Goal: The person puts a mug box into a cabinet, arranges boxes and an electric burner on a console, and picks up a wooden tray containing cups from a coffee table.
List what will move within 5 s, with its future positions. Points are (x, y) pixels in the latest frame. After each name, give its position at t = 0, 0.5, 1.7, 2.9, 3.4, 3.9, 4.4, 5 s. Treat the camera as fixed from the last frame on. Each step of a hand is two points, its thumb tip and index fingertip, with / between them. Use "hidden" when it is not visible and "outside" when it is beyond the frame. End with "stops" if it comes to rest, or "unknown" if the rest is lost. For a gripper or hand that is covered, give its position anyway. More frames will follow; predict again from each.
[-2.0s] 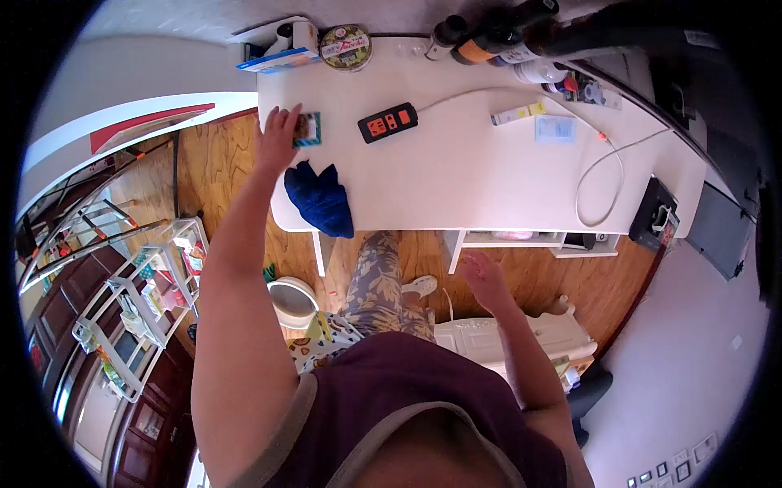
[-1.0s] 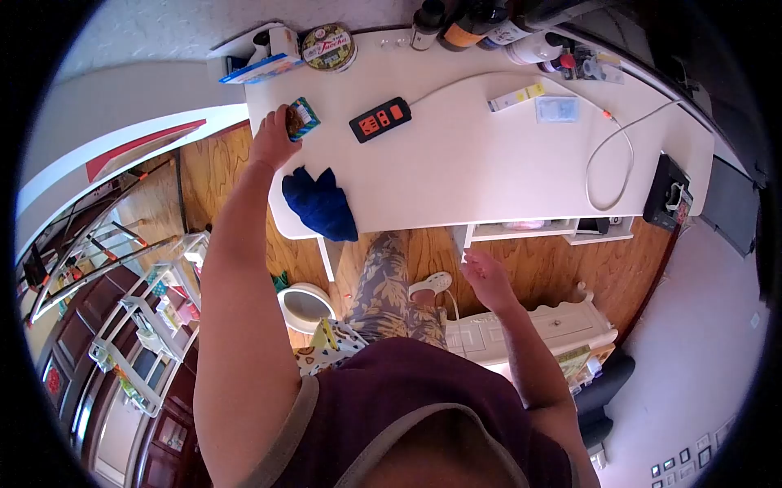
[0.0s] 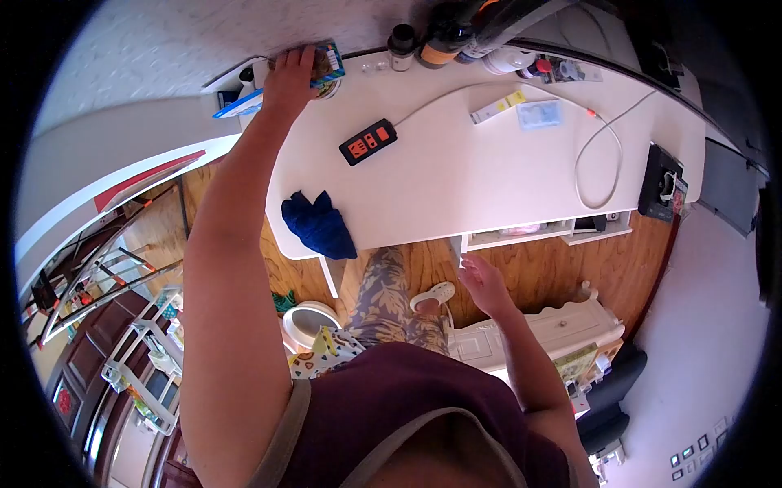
teal striped medicine box: (328, 62) (322, 60) (315, 78) stops
gold blister pack: (320, 63) (315, 63) (307, 69) (305, 87) (257, 117) (218, 105) hidden hidden
small clear plastic case with red label: hidden hidden hidden (355, 66) (318, 73) (308, 77) (307, 66) (307, 66)
left hand: (312, 89)/(311, 46) (309, 82)/(299, 48) (289, 77)/(291, 80) (290, 96)/(293, 97) (243, 126)/(244, 126) (222, 109)/(213, 105) (260, 123)/(259, 116) (311, 86)/(318, 81)
right hand: (461, 272)/(464, 257) (459, 273)/(463, 256) (457, 250)/(455, 238) (371, 71)/(368, 85) (329, 72)/(330, 84) (313, 75)/(314, 86) (361, 101)/(360, 105) (470, 212)/(465, 212)

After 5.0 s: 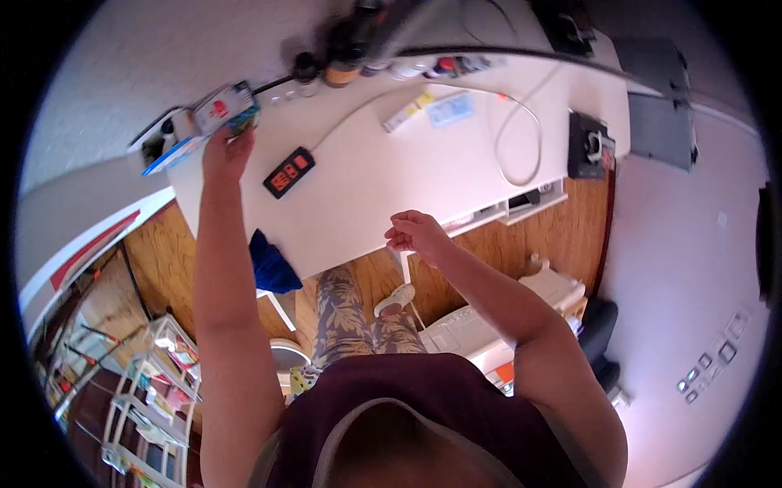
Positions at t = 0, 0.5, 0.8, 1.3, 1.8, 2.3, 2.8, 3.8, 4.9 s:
left hand: (227, 128)/(233, 122) (298, 201)/(298, 204) (450, 315)/(442, 299) (503, 350)/(502, 336) (534, 326)/(533, 318) (584, 249)/(582, 240) (582, 248)/(577, 240) (606, 295)/(603, 285) (605, 294)/(601, 285)
right hand: (397, 219)/(392, 220) (489, 341)/(484, 341) (490, 395)/(487, 392) (471, 410)/(470, 406) (505, 388)/(503, 383) (558, 367)/(555, 364) (572, 376)/(571, 374) (565, 370)/(564, 366) (559, 378)/(558, 378)

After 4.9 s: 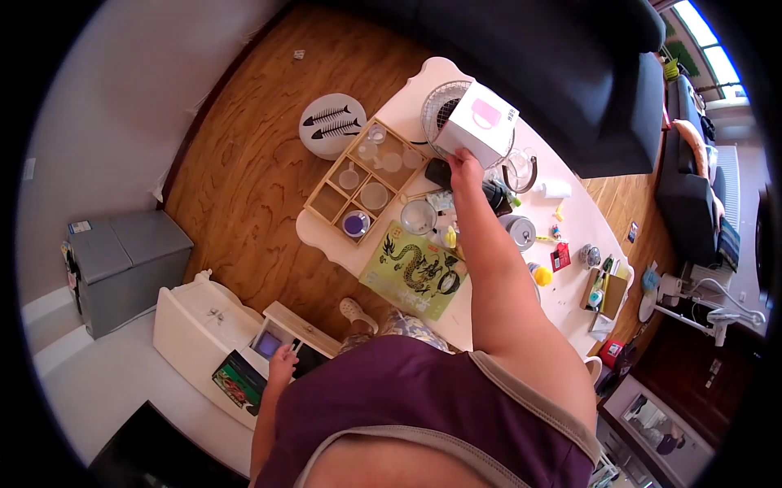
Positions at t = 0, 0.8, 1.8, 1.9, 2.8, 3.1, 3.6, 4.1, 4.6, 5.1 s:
white and red mug box: (478, 124) (484, 120) (228, 339) (218, 350) (173, 380) (173, 376) (184, 335) (226, 287) (238, 293) (235, 296)
left hand: (292, 352)/(289, 345) (291, 355)/(289, 349) (187, 376)/(207, 341) (191, 382)/(210, 352) (185, 405)/(191, 394) (197, 389)/(206, 378) (166, 318)/(187, 320) (215, 279)/(221, 277) (241, 289)/(242, 283) (242, 291)/(242, 286)
right hand: (463, 148)/(463, 147) (483, 147)/(479, 147) (249, 313)/(251, 317) (223, 328)/(233, 335) (152, 371)/(154, 361) (152, 369)/(159, 365) (163, 326)/(168, 331) (199, 308)/(202, 309) (211, 315)/(213, 312) (210, 286)/(210, 285)

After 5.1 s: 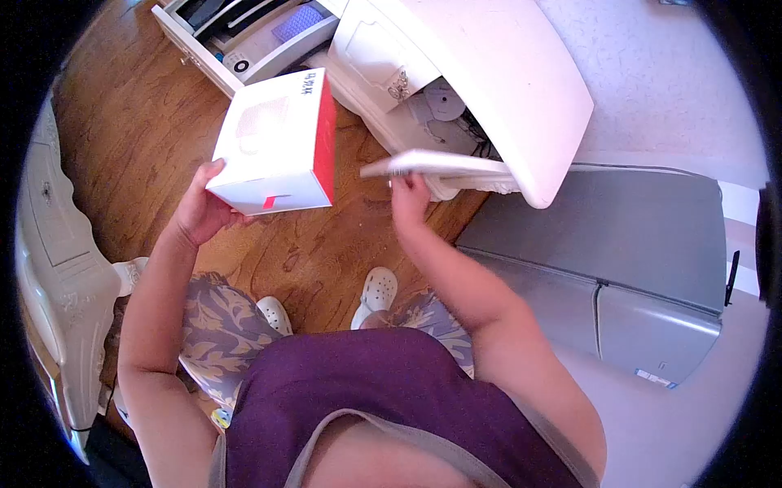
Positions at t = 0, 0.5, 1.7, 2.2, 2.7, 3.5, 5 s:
white and red mug box: (276, 142) (377, 173) (398, 181) (375, 178) (296, 120) (251, 14) (317, 177)
white right cabinet door: (437, 167) (458, 202) (450, 206) stops
left hand: (217, 159)/(249, 168) (343, 165)/(345, 165) (398, 112)/(398, 106) (333, 114)/(334, 101) (244, 143)/(239, 140) (217, 2)/(223, 20) (288, 168)/(269, 155)
right hand: (397, 177)/(399, 178) (414, 243)/(414, 224) (439, 185)/(416, 197) (408, 197)/(403, 189) (308, 150)/(337, 135) (458, 51)/(480, 33) (416, 94)/(435, 93)

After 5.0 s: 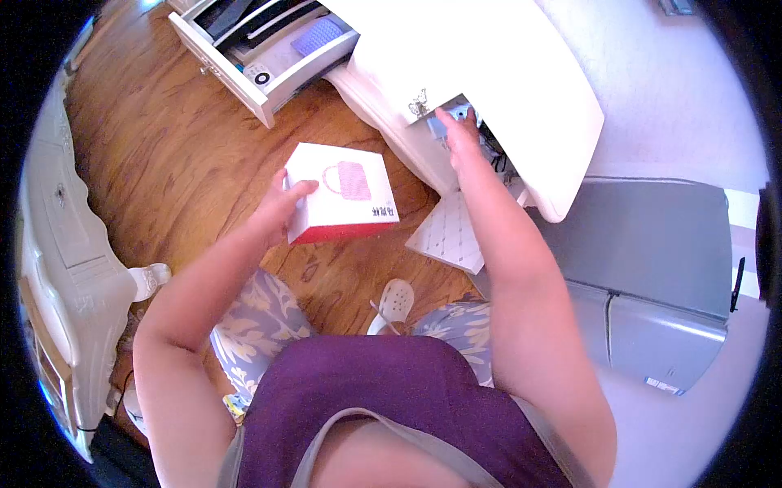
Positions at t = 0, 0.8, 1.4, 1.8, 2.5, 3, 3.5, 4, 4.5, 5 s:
white and red mug box: (341, 193) (315, 180) (382, 113) (403, 68) hidden hidden hidden hidden hidden hidden
white right cabinet door: (448, 233) (448, 233) (448, 233) (448, 233) (448, 233) (448, 233) (476, 211) (472, 163) (467, 152) (467, 152)
white left cabinet door: (397, 76) (397, 76) (397, 76) (397, 76) (397, 76) (397, 76) (397, 76) (397, 76) (303, 88) (395, 83)
left hand: (313, 184)/(293, 170) (292, 176)/(275, 165) (362, 112)/(337, 124) (431, 65)/(390, 70) (441, 59)/(422, 55) (428, 113)/(424, 102) (472, 276)/(503, 251) (447, 146)/(434, 138) (367, 67)/(372, 47) (437, 127)/(411, 105)
right hand: (435, 112)/(453, 111) (328, 133)/(347, 117) (509, 117)/(522, 92) (509, 116)/(523, 92) unknown

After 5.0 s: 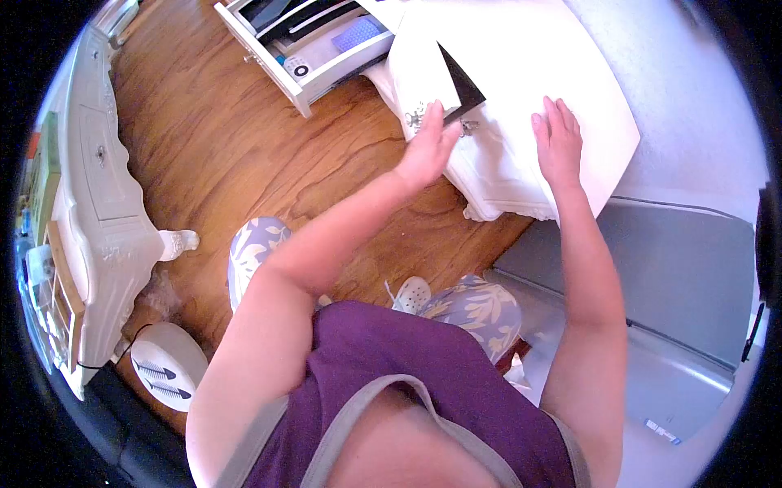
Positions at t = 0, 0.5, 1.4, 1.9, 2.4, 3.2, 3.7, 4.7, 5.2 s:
round stool with fishbone pattern: (169, 366) (169, 366) (156, 374) (242, 375) (248, 360) hidden hidden hidden hidden
left hand: (457, 127)/(436, 104) (379, 133)/(377, 115) (186, 369)/(189, 370) (305, 382)/(303, 383) (222, 352)/(189, 352) (238, 235)/(231, 228) (91, 217)/(85, 201) (72, 252)/(66, 244) (75, 244)/(76, 236)
right hand: (538, 119)/(551, 101) (539, 120)/(546, 101) (508, 79)/(516, 58) (502, 80)/(514, 58) (512, 82)/(520, 58) (508, 76)/(516, 49) (400, 30)/(404, 7) (46, 163)/(56, 152) unknown

